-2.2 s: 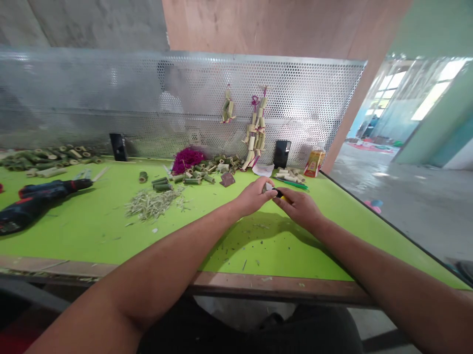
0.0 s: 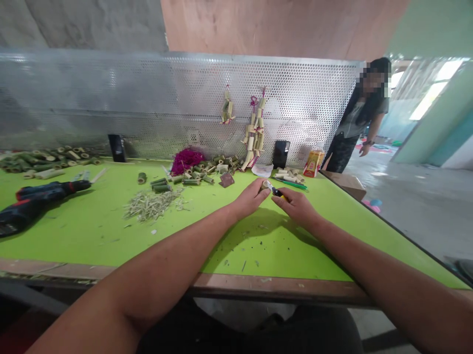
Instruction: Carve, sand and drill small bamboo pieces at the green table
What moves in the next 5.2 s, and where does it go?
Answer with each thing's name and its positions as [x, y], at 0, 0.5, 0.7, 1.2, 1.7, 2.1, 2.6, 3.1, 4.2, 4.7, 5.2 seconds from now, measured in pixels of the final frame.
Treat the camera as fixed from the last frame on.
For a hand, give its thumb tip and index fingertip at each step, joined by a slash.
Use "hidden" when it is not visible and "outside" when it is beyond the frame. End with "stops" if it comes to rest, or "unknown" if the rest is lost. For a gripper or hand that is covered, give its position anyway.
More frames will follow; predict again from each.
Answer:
left hand: [270, 189]/[270, 188] [270, 189]/[271, 183] [270, 193]/[272, 185] [277, 192]/[268, 189] [278, 192]/[270, 191] [278, 195]/[268, 189] [277, 196]/[267, 191] [274, 192]/[268, 189] [274, 196]/[269, 189] [275, 195]/[268, 189] [275, 190]/[264, 191]

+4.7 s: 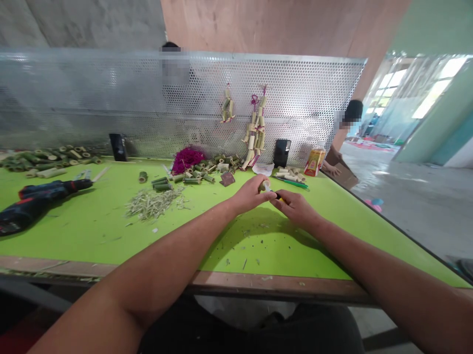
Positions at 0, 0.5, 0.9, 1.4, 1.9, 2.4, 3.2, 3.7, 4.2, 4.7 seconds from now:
right hand: [271, 199]/[274, 205] [272, 195]/[278, 202] [272, 196]/[277, 202] [270, 200]/[274, 206] [270, 199]/[276, 206] [271, 200]/[274, 205] [277, 192]/[281, 198] [272, 198]/[276, 202] stops

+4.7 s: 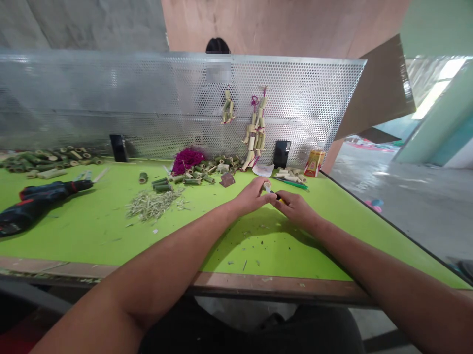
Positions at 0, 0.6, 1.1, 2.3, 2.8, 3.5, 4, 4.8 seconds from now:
yellow and black utility knife: [279, 198] [279, 198] [279, 198] [284, 189] [279, 194] stops
left hand: [278, 195]/[271, 187] [276, 197]/[269, 191] [276, 196]/[269, 192] [267, 182]/[271, 185] [267, 193]/[274, 187] [278, 196]/[268, 191] stops
right hand: [271, 200]/[275, 205] [271, 201]/[274, 206] [272, 201]/[275, 205] [278, 192]/[282, 196] [273, 198]/[277, 202] stops

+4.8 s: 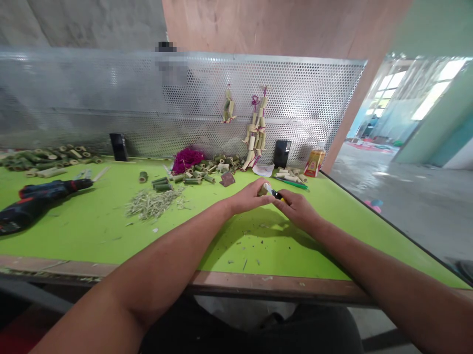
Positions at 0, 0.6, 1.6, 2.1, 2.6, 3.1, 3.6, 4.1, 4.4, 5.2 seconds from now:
yellow and black utility knife: [279, 196] [277, 197] [279, 198] [280, 198] [280, 197] [283, 189] [286, 187] [278, 196] stops
left hand: [277, 196]/[271, 192] [269, 192]/[267, 187] [276, 196]/[267, 192] [276, 195]/[267, 192] [275, 196]/[267, 193] [273, 189]/[266, 187] [270, 187]/[270, 184] [269, 193]/[265, 189] [271, 194]/[270, 192] [269, 186]/[270, 188]
right hand: [272, 199]/[278, 205] [271, 201]/[276, 205] [272, 201]/[278, 207] [272, 201]/[279, 207] [272, 200]/[278, 206] [277, 193]/[283, 199] [280, 191]/[285, 196] [271, 201]/[277, 205] stops

